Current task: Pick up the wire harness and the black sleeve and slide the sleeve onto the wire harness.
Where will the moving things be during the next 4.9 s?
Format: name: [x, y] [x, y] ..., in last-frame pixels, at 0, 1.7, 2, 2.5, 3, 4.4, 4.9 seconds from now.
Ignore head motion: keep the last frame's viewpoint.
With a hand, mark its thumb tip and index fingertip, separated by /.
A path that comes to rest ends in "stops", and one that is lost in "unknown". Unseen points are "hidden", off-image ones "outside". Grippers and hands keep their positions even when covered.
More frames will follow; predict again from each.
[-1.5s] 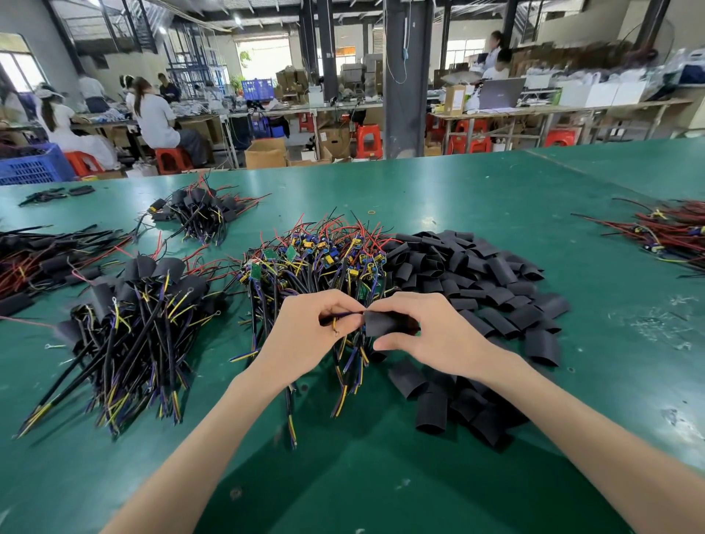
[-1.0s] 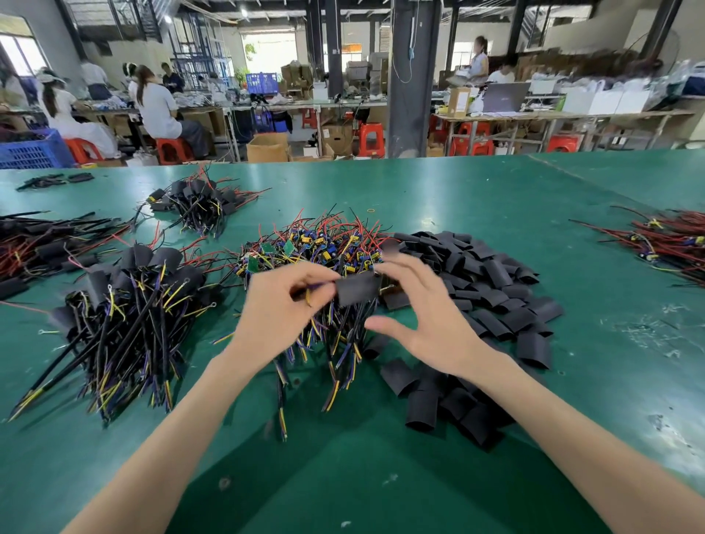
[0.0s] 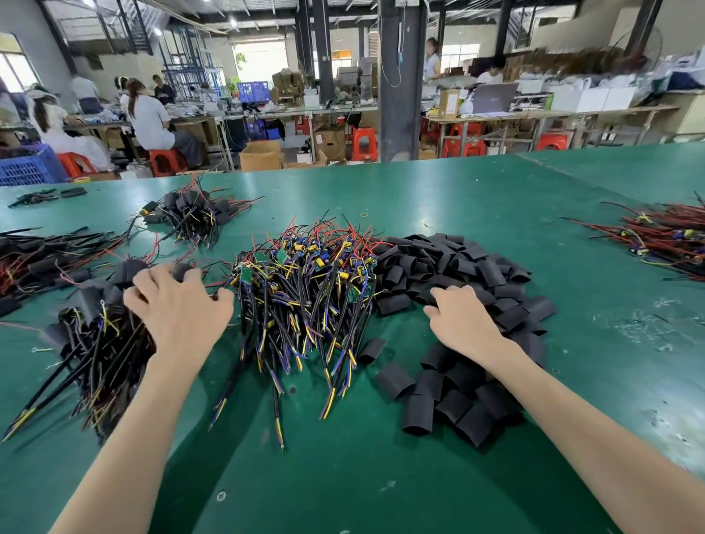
wire harness with circuit board: hidden [325, 191] [299, 227] [307, 280] [310, 292] [353, 309] [354, 307]
black sleeve: hidden [425, 286] [421, 288] [416, 285] [420, 282] [378, 310] [376, 310]
left hand: [218, 290]/[193, 282] [321, 198]/[320, 203] [308, 227]/[306, 223] [307, 285]/[315, 267] [311, 297]/[319, 281] [356, 317]/[357, 293] [351, 309]/[354, 271]
right hand: [428, 305]/[435, 306] [406, 291]/[416, 266] [403, 298]/[412, 276] [403, 298]/[408, 274] [404, 292]/[408, 268] [362, 325]/[359, 296] [360, 322]/[363, 297]

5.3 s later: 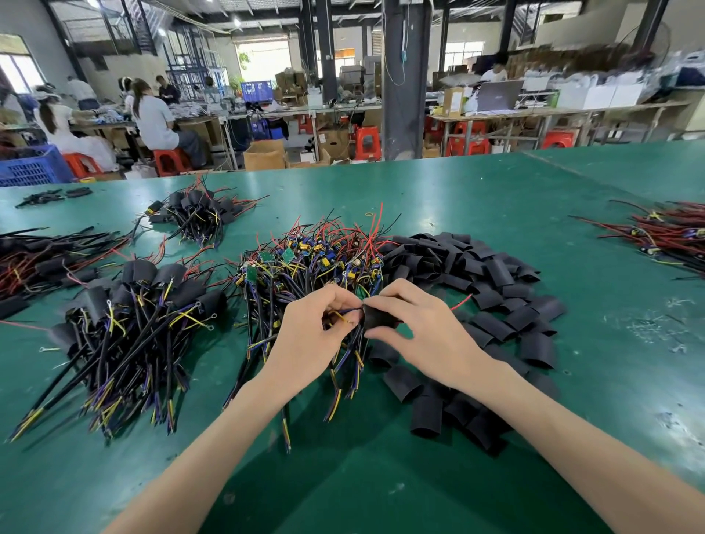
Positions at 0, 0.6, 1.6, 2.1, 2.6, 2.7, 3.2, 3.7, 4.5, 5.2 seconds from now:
wire harness with circuit board: hidden hidden hidden [358, 252] [333, 188] [326, 237] [316, 288] [326, 285] stops
black sleeve: hidden hidden hidden [414, 306] [412, 291] [411, 290] [424, 286] [426, 280] [429, 275] [414, 282]
left hand: [354, 314]/[362, 306] [347, 311]/[354, 303] [210, 294]/[192, 266] [359, 245]/[348, 253] [327, 185]/[338, 173] [318, 235]/[328, 223] [308, 289]/[317, 279] [304, 295]/[317, 278] [309, 296]/[325, 278] [319, 294]/[325, 276]
right hand: [365, 328]/[363, 302] [359, 334]/[357, 291] [402, 311]/[392, 293] [404, 316]/[399, 293] [403, 307]/[412, 280] [410, 315]/[417, 290] [416, 299]/[419, 275] [416, 293]/[420, 270] [417, 285]/[424, 263] [422, 296]/[413, 267]

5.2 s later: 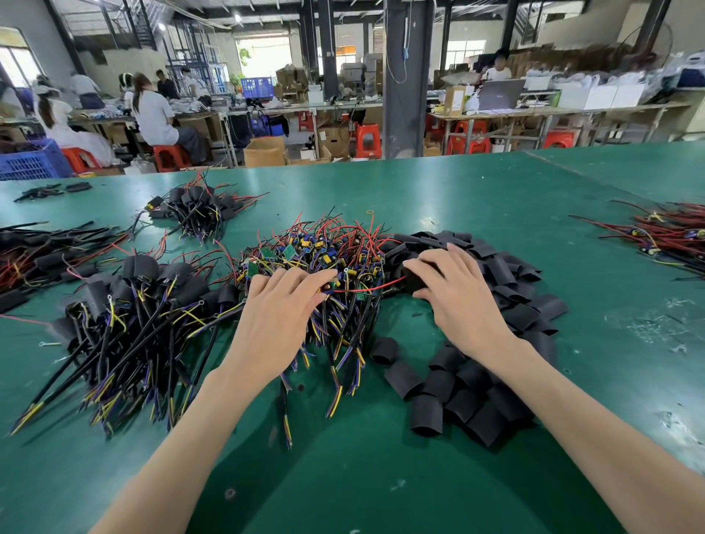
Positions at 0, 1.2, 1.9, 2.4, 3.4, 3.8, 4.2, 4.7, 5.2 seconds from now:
wire harness with circuit board: [328, 286] [349, 310] [351, 313] [147, 219] [122, 279] [122, 279] hidden hidden hidden
black sleeve: [415, 280] [375, 319] [373, 317] [165, 203] [137, 257] stops
wire harness with circuit board: hidden hidden hidden hidden hidden hidden [261, 261] [334, 246] [325, 222]
left hand: [321, 291]/[327, 273] [360, 316]/[355, 297] [353, 311]/[355, 313] [141, 250]/[145, 227] [196, 314]/[207, 300] [224, 290]/[220, 274] [260, 265]/[257, 249] [327, 258]/[340, 232] [332, 209]/[311, 210]
right hand: [423, 294]/[414, 265] [369, 335]/[362, 304] [365, 330]/[361, 299] [390, 298]/[397, 256] [399, 306]/[401, 276] [417, 295]/[418, 276] [418, 307]/[414, 284] [428, 307]/[422, 285] [418, 300]/[416, 284]

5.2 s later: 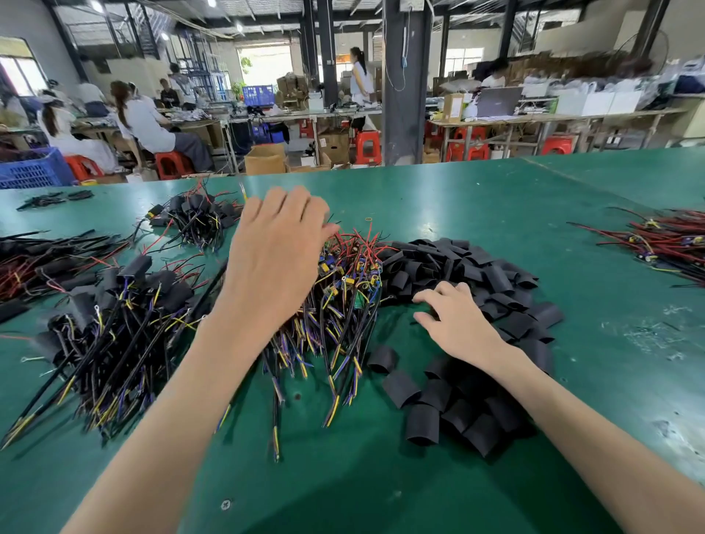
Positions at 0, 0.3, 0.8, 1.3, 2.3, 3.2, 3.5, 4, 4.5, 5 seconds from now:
wire harness with circuit board: [322, 233] [322, 272] [319, 287] [313, 289] [316, 294] [314, 290] [332, 306] [336, 307] [359, 319] [373, 293]
black sleeve: hidden hidden [426, 313] [413, 322] [396, 303] [402, 299] [388, 312] [385, 311] [389, 295] [408, 275]
left hand: [328, 220]/[308, 221] [313, 270]/[313, 280] [312, 283]/[310, 291] [309, 286]/[314, 297] [320, 290]/[321, 301] [316, 288]/[320, 296] [345, 311]/[344, 291] [348, 306]/[338, 283] [344, 308]/[359, 330] [354, 298]/[382, 325]
right hand: [415, 308]/[413, 292] [419, 300]/[416, 294] [407, 312]/[415, 310] [405, 325]/[408, 307] [383, 313]/[384, 288] [385, 307]/[384, 284] [373, 322]/[375, 297] [371, 317]/[370, 296] [376, 306]/[378, 280] [397, 280]/[401, 253]

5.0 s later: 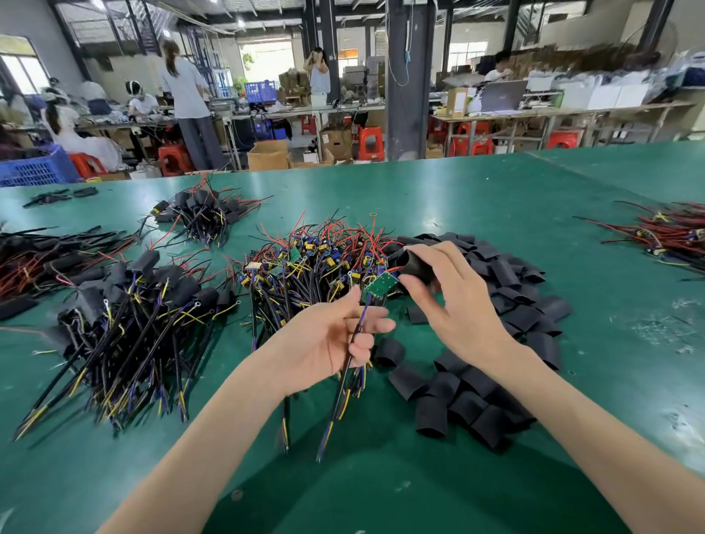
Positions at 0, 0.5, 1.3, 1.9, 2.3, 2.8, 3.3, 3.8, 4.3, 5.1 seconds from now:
wire harness with circuit board: [380, 286] [362, 287] [362, 310] [358, 315] [355, 320] [209, 223] [119, 282] [126, 286] hidden hidden
black sleeve: [415, 268] [393, 291] [392, 310] [377, 317] [372, 319] [234, 217] [143, 261] [141, 264] hidden hidden
left hand: [362, 291]/[389, 318] [347, 294]/[351, 297] [349, 310]/[358, 311] [362, 318]/[363, 320] [365, 325]/[360, 325] [210, 223]/[205, 224] [127, 301]/[125, 287] [120, 298]/[123, 279] [339, 254]/[342, 246] [383, 256]/[383, 247]
right hand: [404, 273]/[408, 246] [382, 304]/[374, 272] [377, 321]/[365, 298] [373, 328]/[369, 297] [370, 335]/[366, 302] [417, 278]/[426, 245] [431, 284]/[443, 268] [429, 295]/[438, 278] [435, 310]/[437, 293] [405, 319]/[395, 294]

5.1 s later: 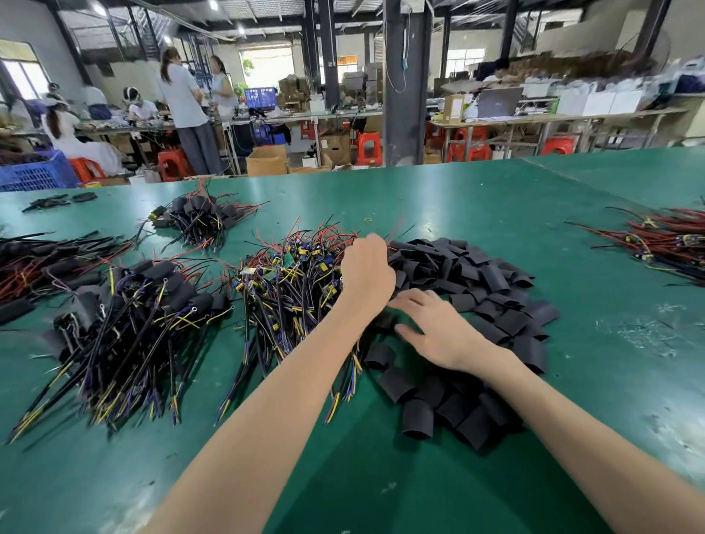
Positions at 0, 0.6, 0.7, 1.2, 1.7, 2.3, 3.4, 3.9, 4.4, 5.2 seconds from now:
wire harness with circuit board: [380, 248] [310, 151] [312, 188] [312, 298] [325, 301] [330, 307] [324, 299] [334, 307] [337, 309] [347, 317]
black sleeve: hidden [396, 326] [398, 323] [406, 324] [405, 324] [401, 308] [398, 303] [395, 302] [389, 310] [393, 295]
left hand: [374, 262]/[374, 252] [288, 175]/[304, 132] [288, 214]/[312, 168] [298, 298]/[307, 303] [320, 301]/[329, 296] [330, 302]/[334, 307] [321, 298]/[325, 302] [334, 305]/[337, 306] [336, 308]/[339, 310] [355, 326]/[345, 319]
right hand: [396, 323]/[386, 299] [392, 331]/[384, 318] [390, 328]/[379, 310] [388, 328]/[390, 313] [391, 333]/[395, 318] [386, 319]/[388, 301] [387, 318]/[388, 294] [384, 314]/[385, 292] [377, 325]/[377, 300] [386, 304]/[390, 285]

